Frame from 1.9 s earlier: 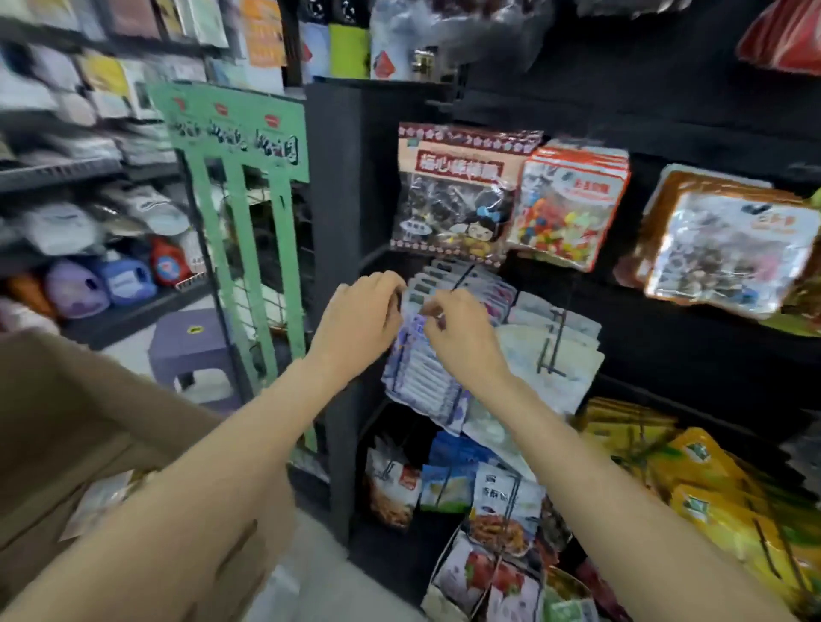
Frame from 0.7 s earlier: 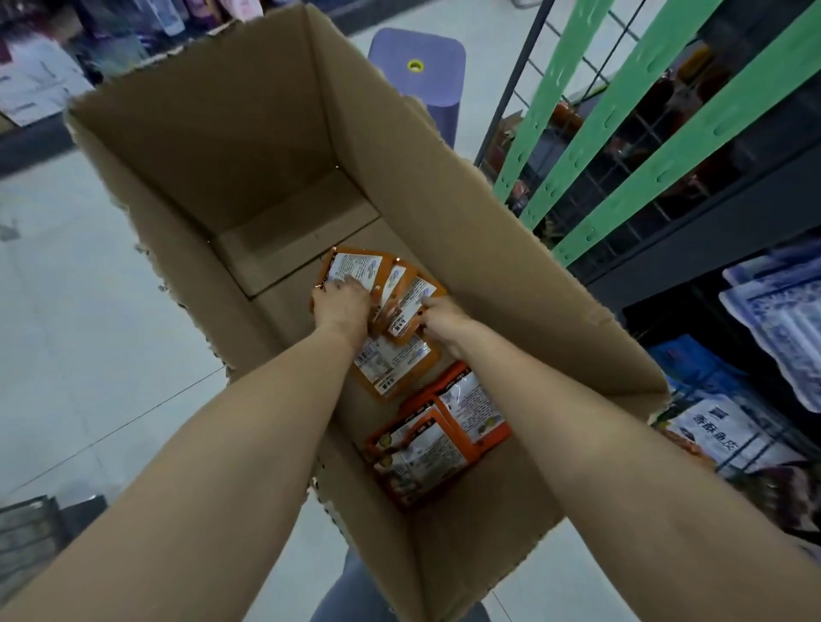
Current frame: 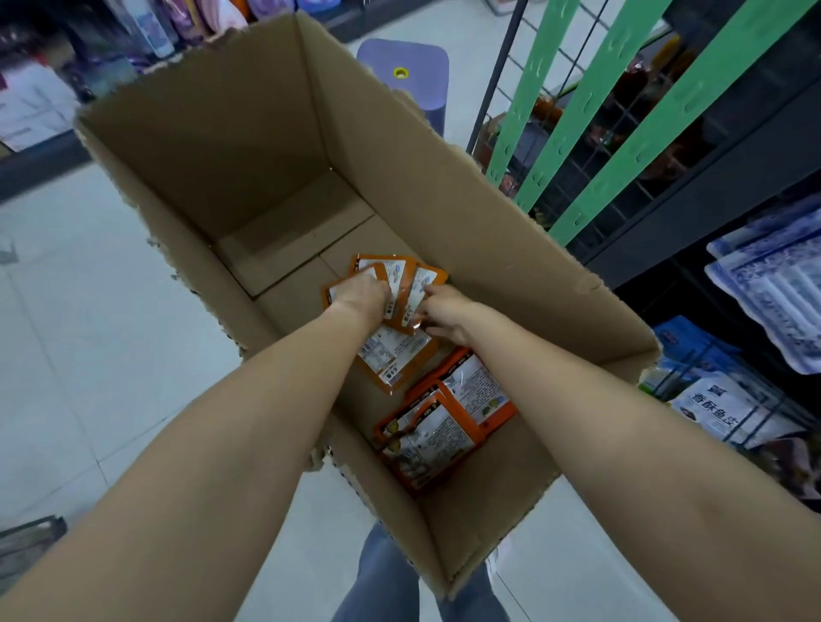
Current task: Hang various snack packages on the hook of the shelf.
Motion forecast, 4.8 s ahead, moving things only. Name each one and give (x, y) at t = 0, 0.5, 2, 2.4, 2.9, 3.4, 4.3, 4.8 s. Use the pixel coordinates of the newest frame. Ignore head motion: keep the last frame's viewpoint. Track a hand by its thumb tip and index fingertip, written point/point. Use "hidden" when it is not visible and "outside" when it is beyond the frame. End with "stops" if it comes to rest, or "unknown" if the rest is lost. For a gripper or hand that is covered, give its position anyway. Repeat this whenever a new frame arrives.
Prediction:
orange-edged stone candy packet: (422, 295) (511, 245) hidden hidden hidden hidden hidden hidden
orange-edged stone candy packet: (389, 277) (389, 277) (389, 277) (389, 277) (389, 277) (389, 277) (416, 299) (462, 238)
orange-edged stone candy packet: (351, 290) (378, 291) stops
left hand: (373, 300)/(375, 281) (490, 206)/(467, 212) unknown
right hand: (415, 307)/(417, 285) (546, 194)/(540, 204) unknown

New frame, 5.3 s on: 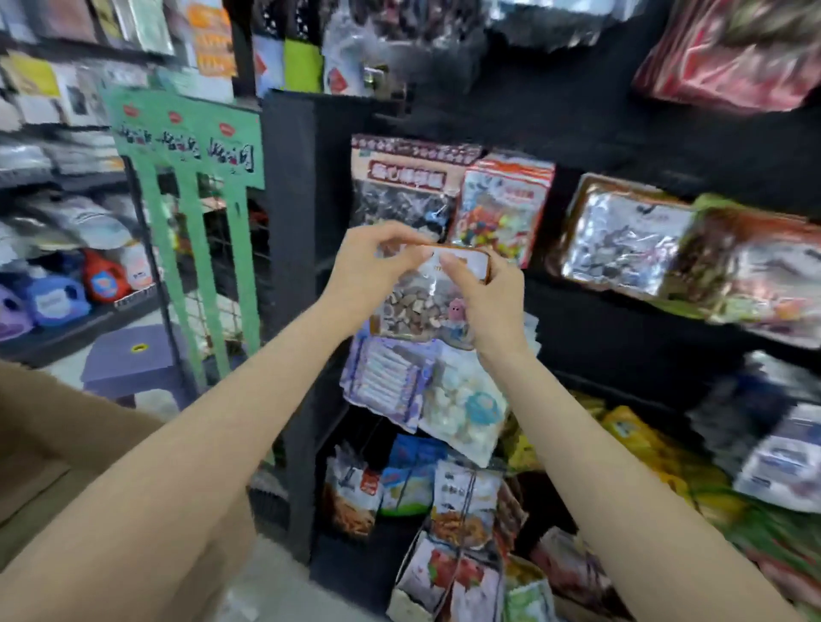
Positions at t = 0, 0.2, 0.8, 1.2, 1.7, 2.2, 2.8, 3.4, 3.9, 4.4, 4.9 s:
orange-edged stone candy packet: (430, 298) (596, 269) (701, 238) (675, 237) (693, 227) (645, 235) (645, 235) (645, 235) (645, 235) (645, 235) hidden
orange-edged stone candy packet: hidden hidden hidden hidden hidden hidden (150, 510) (130, 511) (185, 400) (454, 280) (613, 262)
left hand: (427, 251)/(431, 248) (577, 220)/(586, 212) (672, 190)/(686, 185) (630, 218)/(654, 183) (609, 239)/(627, 197) (341, 307)/(335, 304) (92, 513)/(92, 507) (43, 498)/(57, 484) (115, 357)/(116, 373) (454, 240)/(462, 230) (666, 189)/(660, 195)
right hand: (440, 245)/(442, 257) (601, 206)/(600, 226) (691, 195)/(685, 202) (666, 229)/(690, 196) (639, 254)/(662, 222) (362, 326)/(352, 315) (115, 499)/(130, 495) (84, 481)/(88, 473) (146, 363)/(165, 371) (485, 239)/(489, 245) (694, 199)/(690, 208)

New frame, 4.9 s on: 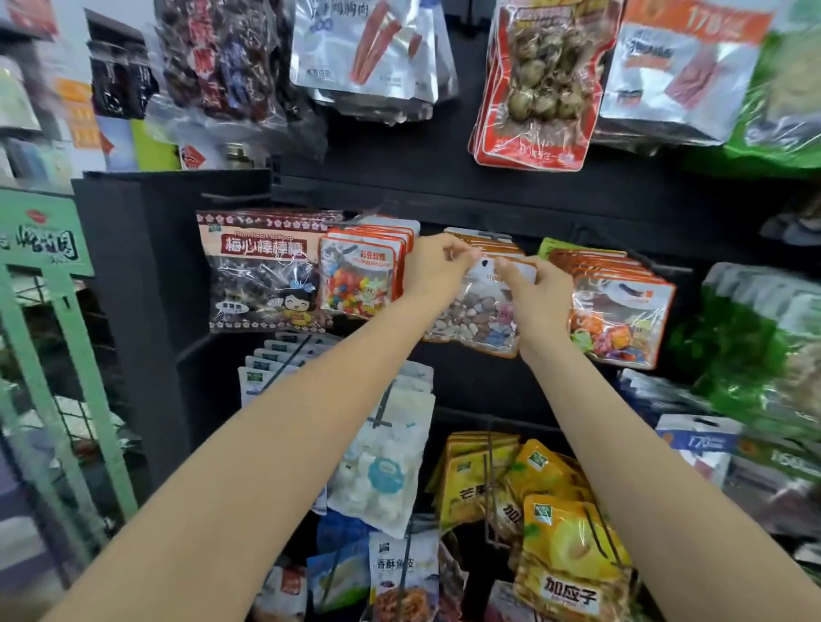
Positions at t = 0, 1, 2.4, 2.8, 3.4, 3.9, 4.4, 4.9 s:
orange-edged stone candy packet: hidden hidden outside outside (44, 447) (447, 329) (480, 305) (478, 297)
left hand: (477, 247)/(475, 252) (395, 323)/(414, 284) outside outside (26, 399)/(39, 396) (453, 274)/(451, 270) (472, 253)/(478, 250) (466, 297)/(472, 248)
right hand: (497, 255)/(495, 263) (433, 320)/(432, 302) outside outside (90, 389)/(90, 430) (462, 270)/(465, 279) (501, 259)/(498, 258) (493, 307)/(499, 281)

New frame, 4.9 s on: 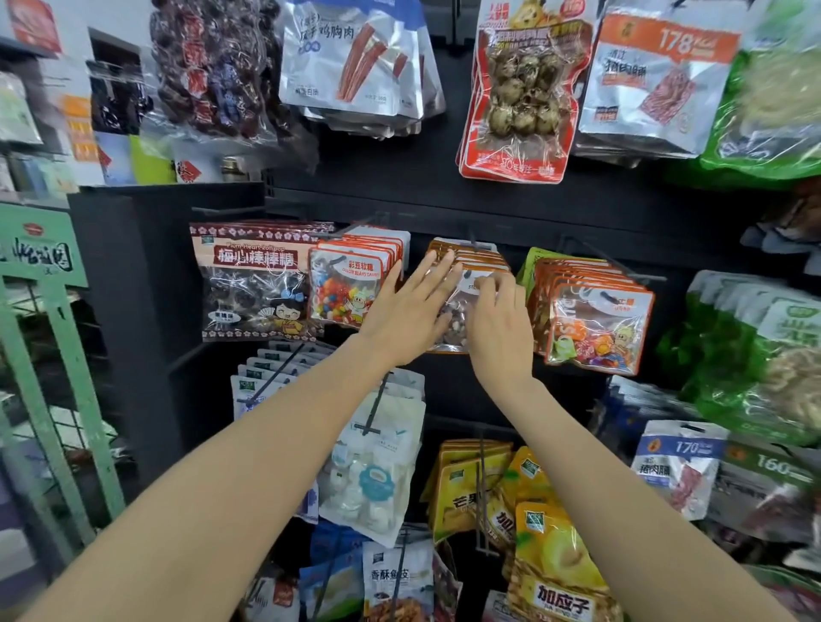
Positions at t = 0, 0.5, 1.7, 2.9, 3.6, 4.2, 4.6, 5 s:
red-orange fruit candy packet: hidden hidden outside outside outside (175, 402) (329, 309) (332, 295)
left hand: (451, 308)/(456, 259) (288, 380)/(288, 359) outside outside outside (169, 396)/(177, 383) (321, 290)/(319, 271) (326, 253)/(328, 251)
right hand: (478, 317)/(483, 292) (320, 371)/(320, 358) outside outside outside (253, 397)/(242, 397) (351, 278)/(353, 302) (355, 275)/(355, 280)

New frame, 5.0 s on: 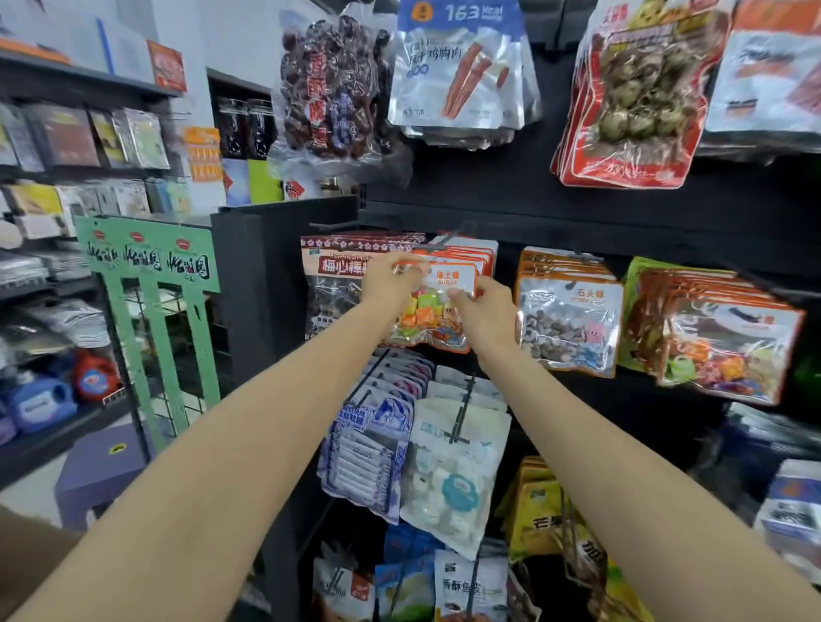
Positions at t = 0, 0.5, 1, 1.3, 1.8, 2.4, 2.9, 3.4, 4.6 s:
red-orange fruit candy packet: (434, 305) (439, 306) (438, 296) (438, 293) (440, 286) stops
red-orange fruit candy packet: outside outside outside outside outside outside outside outside (384, 353)
left hand: (426, 264)/(428, 262) (431, 263)/(434, 263) (419, 273)/(423, 259) (420, 276)/(422, 247) (296, 386)/(303, 377) outside outside outside (374, 322)/(368, 333)
right hand: (453, 286)/(451, 290) (451, 288)/(454, 273) (468, 294)/(460, 264) (459, 322)/(462, 294) (318, 408)/(313, 404) outside outside outside (398, 311)/(413, 306)

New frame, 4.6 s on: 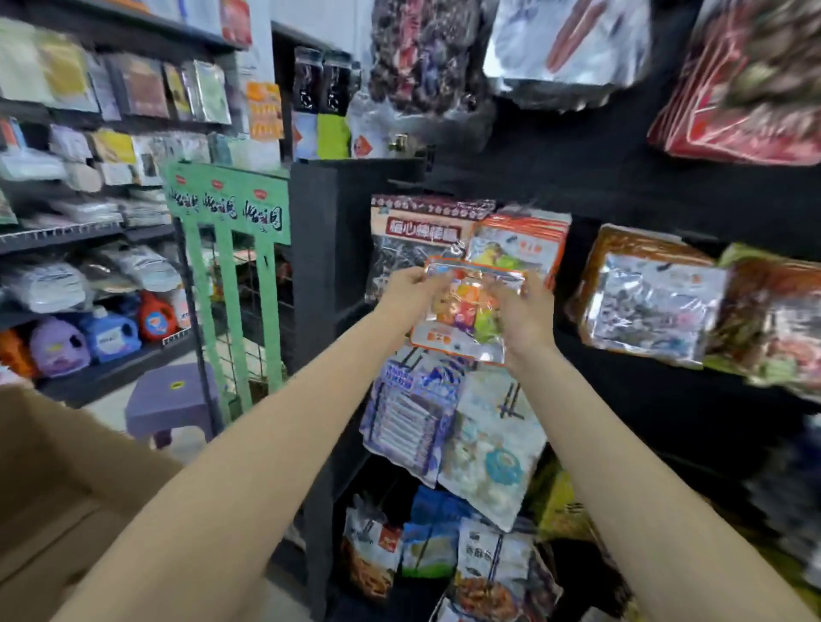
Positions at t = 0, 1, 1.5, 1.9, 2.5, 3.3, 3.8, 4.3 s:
red-orange fruit candy packet: (467, 313) (492, 278) (509, 283) (520, 269) (518, 263) (506, 270) stops
red-orange rainbow candy packet: (12, 608) (12, 608) (12, 608) (12, 608) (12, 608) (12, 608) (12, 608) (55, 551)
left hand: (453, 281)/(446, 292) (492, 230)/(471, 221) (514, 261)/(505, 263) (496, 236)/(501, 233) (503, 229)/(502, 208) (258, 384)/(263, 376) (92, 558)/(81, 569) (98, 558)/(92, 568)
right hand: (480, 272)/(492, 270) (505, 256)/(511, 249) (510, 248)/(524, 247) (530, 243)/(533, 239) (543, 279)/(546, 251) (280, 401)/(267, 409) (121, 528)/(131, 519) (125, 536)/(115, 537)

